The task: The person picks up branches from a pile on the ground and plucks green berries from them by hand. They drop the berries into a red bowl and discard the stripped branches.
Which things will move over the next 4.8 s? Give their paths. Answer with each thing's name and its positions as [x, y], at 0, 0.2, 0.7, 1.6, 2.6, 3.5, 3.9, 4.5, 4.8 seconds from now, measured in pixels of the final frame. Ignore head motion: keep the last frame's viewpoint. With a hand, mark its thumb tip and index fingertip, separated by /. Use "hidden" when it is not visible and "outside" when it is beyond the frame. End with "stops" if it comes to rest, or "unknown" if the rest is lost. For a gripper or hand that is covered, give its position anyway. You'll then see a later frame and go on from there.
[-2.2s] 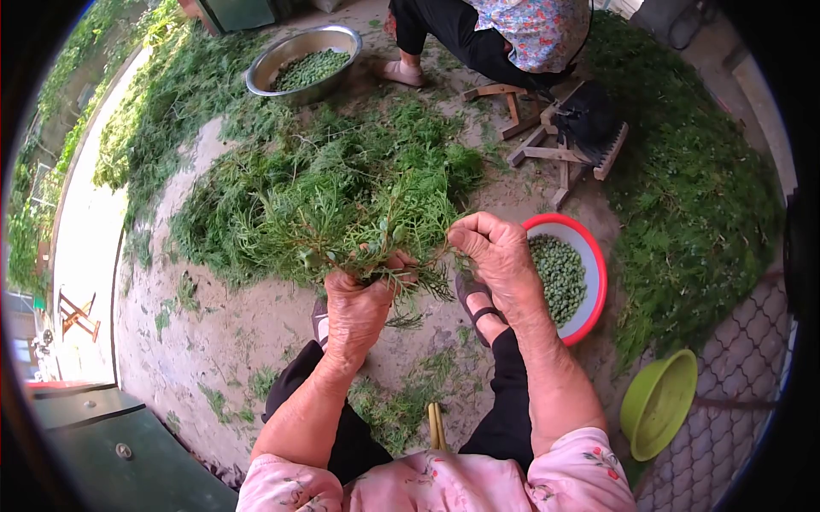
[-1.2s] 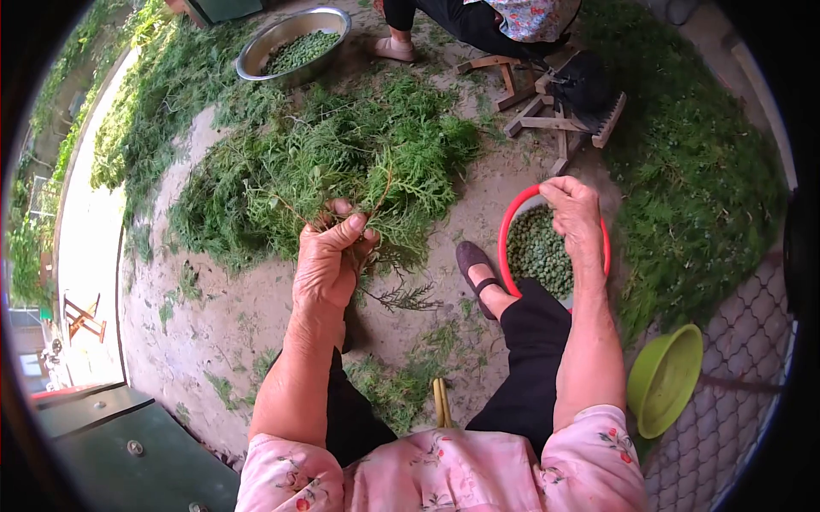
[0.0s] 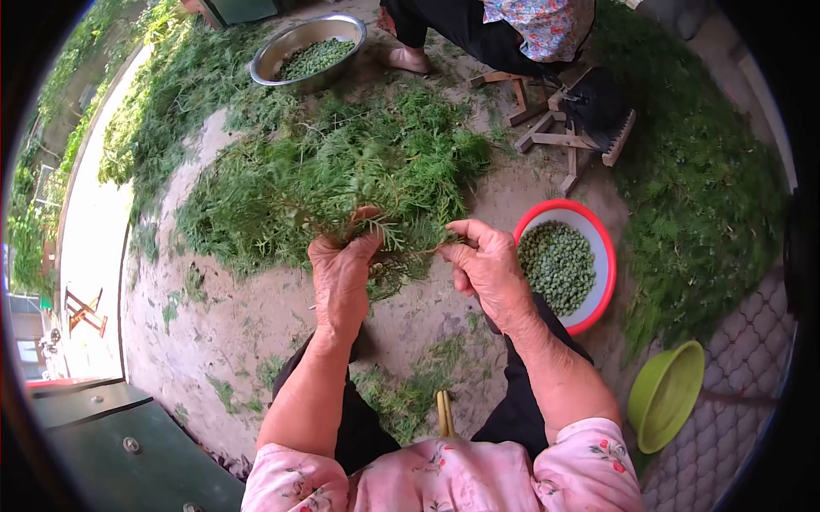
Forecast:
leafy green cypress branch: [359, 228] [375, 223] [396, 217] [400, 215] [409, 215] [407, 223] [412, 222] [402, 232] [408, 230]
left hand: [381, 229]/[375, 214] [422, 250]/[414, 232] [440, 255]/[430, 238] [433, 250]/[430, 236] [444, 271]/[434, 242] [440, 265]/[436, 235] [449, 256]/[441, 233] [411, 225]/[410, 233] [405, 210]/[409, 223]
right hand: [442, 248]/[442, 234] [450, 230]/[456, 213] [462, 234]/[461, 220] [461, 223]/[460, 217] [475, 211]/[472, 218] [460, 250]/[454, 229] [464, 247]/[471, 234] [613, 244]/[609, 235] [608, 242]/[608, 232]

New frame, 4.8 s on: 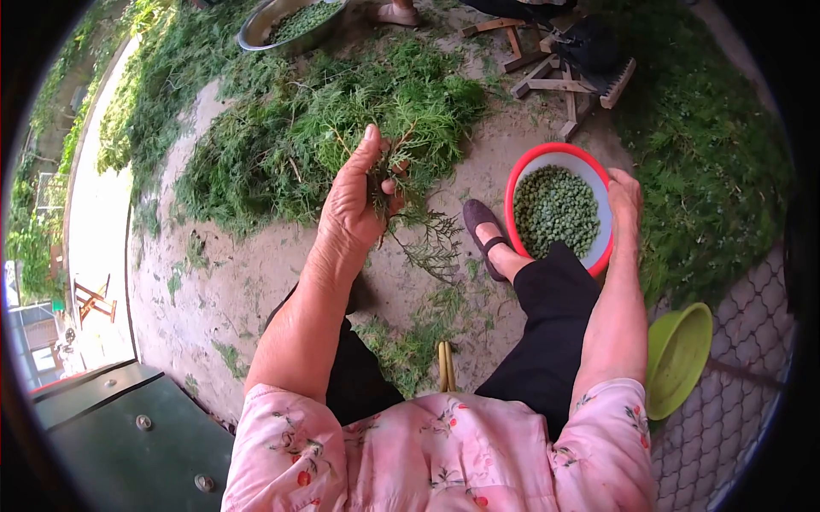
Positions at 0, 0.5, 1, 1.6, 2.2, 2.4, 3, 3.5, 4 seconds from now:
leafy green cypress branch: [382, 154] [383, 144] [389, 138] [396, 140] [385, 143] [383, 146] [379, 145] [373, 143] [383, 145]
left hand: [376, 133]/[382, 147] [442, 177]/[439, 160] [400, 151]/[421, 166] [418, 162]/[431, 175] [421, 169]/[419, 181] [421, 172]/[419, 180] [414, 170]/[411, 188] [407, 171]/[406, 180] [416, 179]/[420, 186]
right hand: [608, 180]/[607, 171] [483, 148]/[474, 137] [444, 180]/[448, 166] [453, 171]/[443, 137] [443, 168]/[433, 139] [438, 167]/[429, 143] [445, 151]/[431, 144] [466, 137]/[463, 126] [461, 139]/[445, 125]

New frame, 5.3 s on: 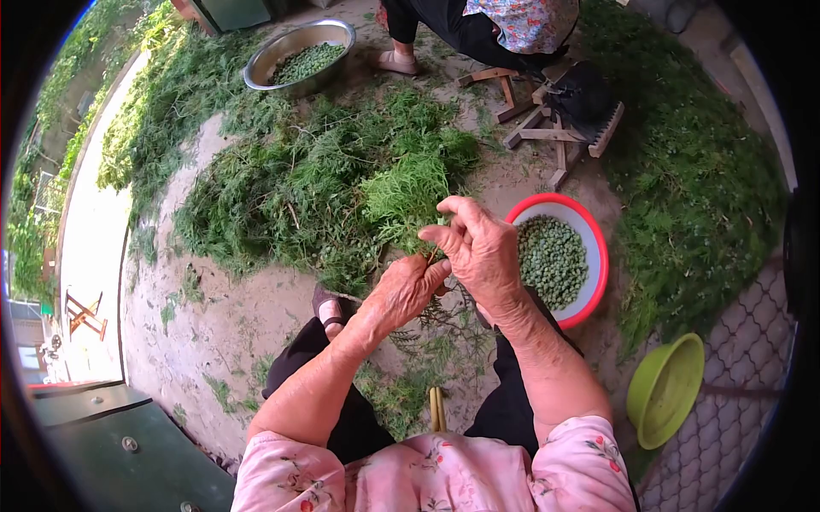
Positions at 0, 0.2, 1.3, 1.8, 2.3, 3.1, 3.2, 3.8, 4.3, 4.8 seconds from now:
leafy green cypress branch: [413, 224] [410, 221] [417, 220] [416, 225] [405, 213] [386, 199] [379, 206] [407, 196] [398, 204] [424, 205]
left hand: [454, 261]/[437, 286] [447, 267]/[423, 277] [426, 273]/[413, 270] [435, 266]/[434, 270] [421, 242]/[430, 256] [404, 228]/[415, 243] [399, 229]/[406, 238] [415, 248]/[403, 229] [408, 238]/[407, 236] [418, 253]/[416, 251]
right hand: [432, 229]/[442, 210] [437, 214]/[450, 213] [436, 253]/[423, 237] [479, 192]/[472, 180] [492, 193]/[489, 197] [492, 215]/[491, 201] [538, 216]/[535, 202] [440, 242]/[423, 223] [445, 241]/[442, 239] [432, 225]/[428, 203]

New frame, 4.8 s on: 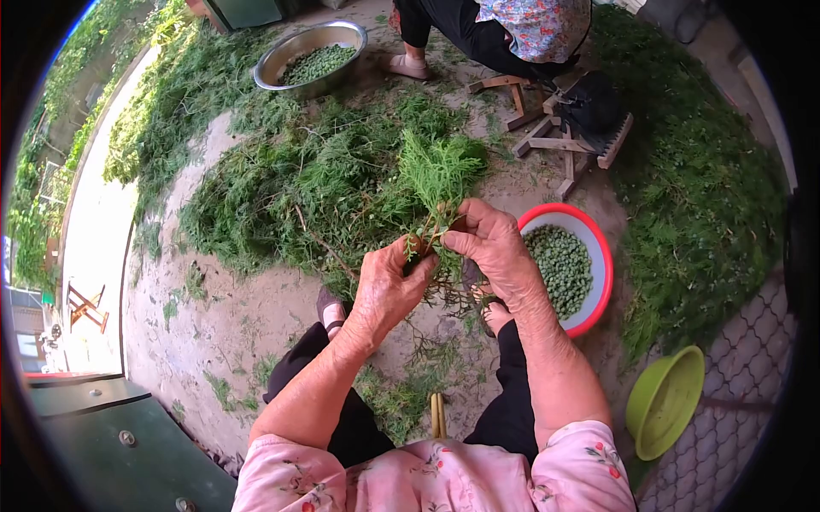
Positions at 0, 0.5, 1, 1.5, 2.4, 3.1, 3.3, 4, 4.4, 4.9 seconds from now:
leafy green cypress branch: [436, 215] [433, 222] [436, 226] [409, 225] [412, 217] [387, 221] [367, 229] [337, 248] [337, 299] hidden
left hand: [428, 262]/[425, 260] [428, 254]/[420, 242] [430, 256]/[427, 243] [403, 250]/[400, 239] [410, 236]/[415, 239] [373, 227]/[382, 241] [359, 230]/[373, 236] [301, 227]/[305, 222] [354, 310]/[356, 307] [55, 291]/[59, 269]
right hand: [443, 235]/[440, 213] [450, 216]/[457, 204] [470, 202]/[458, 212] [534, 178]/[514, 187] [426, 240]/[434, 223] [475, 206]/[464, 206] [548, 215]/[546, 210] [565, 236]/[564, 233] [513, 247]/[510, 238] [476, 272]/[474, 264]

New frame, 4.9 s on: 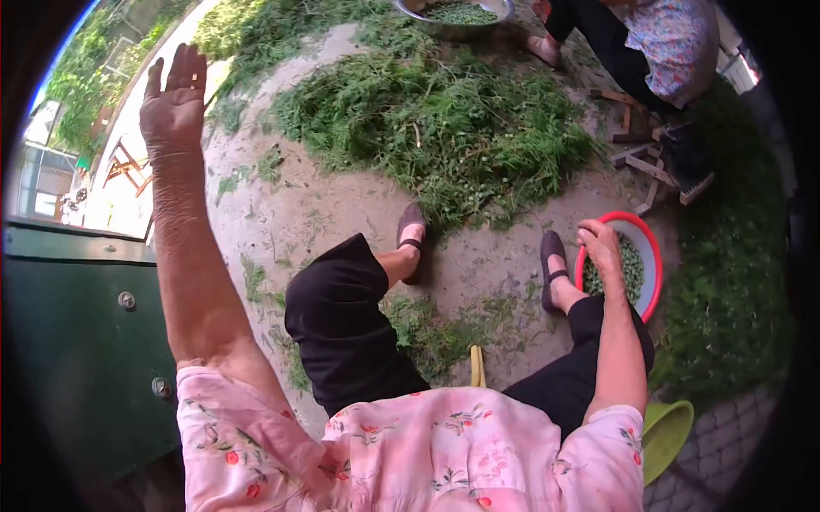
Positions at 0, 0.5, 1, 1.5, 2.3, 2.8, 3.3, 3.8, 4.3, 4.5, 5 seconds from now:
small sprig of green berries: hidden hidden hidden hidden [494, 184] [494, 184] [494, 184] [494, 184] [486, 189] [490, 191] [532, 78]
left hand: [156, 73]/[171, 56] [434, 145]/[439, 142] [472, 154]/[474, 153] [467, 140]/[466, 139] [449, 142]/[449, 146] [459, 145]/[459, 148] [459, 144]/[460, 149] [463, 146]/[464, 151] [468, 146]/[467, 150] [465, 141]/[465, 145] [506, 159]/[505, 132]
right hand: [582, 231]/[580, 225] [548, 283]/[546, 279] [536, 266]/[539, 269] [572, 234]/[574, 230] [522, 236]/[521, 230] [502, 224]/[507, 219] [491, 219]/[494, 211] [485, 222]/[487, 214] [480, 231]/[480, 223] [478, 226]/[482, 222] [521, 163]/[515, 160]

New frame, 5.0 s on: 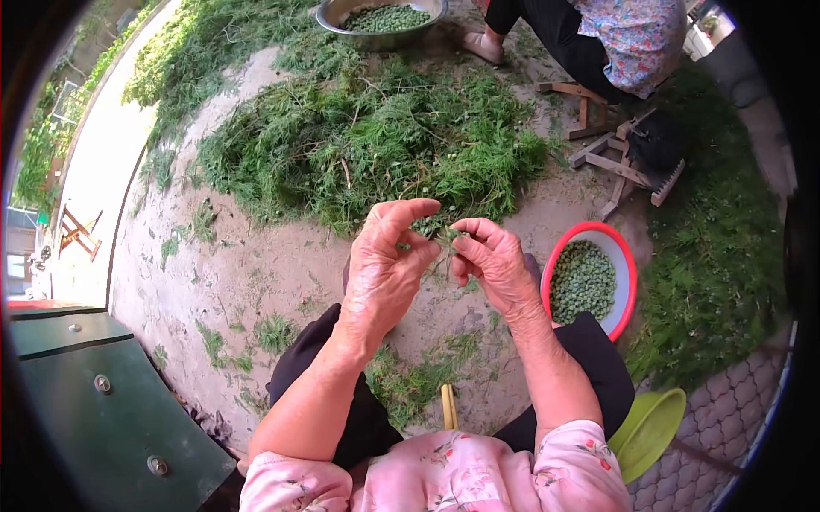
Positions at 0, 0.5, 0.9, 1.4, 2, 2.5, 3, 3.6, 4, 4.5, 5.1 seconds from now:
small sprig of green berries: [447, 238] [564, 378] [614, 348] [639, 307] [640, 281] hidden hidden hidden hidden hidden hidden
left hand: [437, 247]/[433, 208] [477, 242]/[487, 239] [501, 256]/[498, 256] [533, 283]/[526, 290] [499, 378]/[511, 364] [489, 388]/[512, 365] [474, 358]/[476, 325] [457, 348]/[461, 318] [456, 346]/[459, 317] [454, 343]/[459, 314] [402, 291]/[402, 262]
right hand: [461, 238]/[454, 229] [535, 253]/[515, 242] [548, 255]/[527, 245] [570, 248]/[553, 232] [633, 271]/[632, 259] [550, 247]/[547, 243] [456, 230]/[448, 221] [455, 216]/[454, 208] [464, 215]/[467, 212] [432, 216]/[436, 197] [400, 294]/[395, 237]

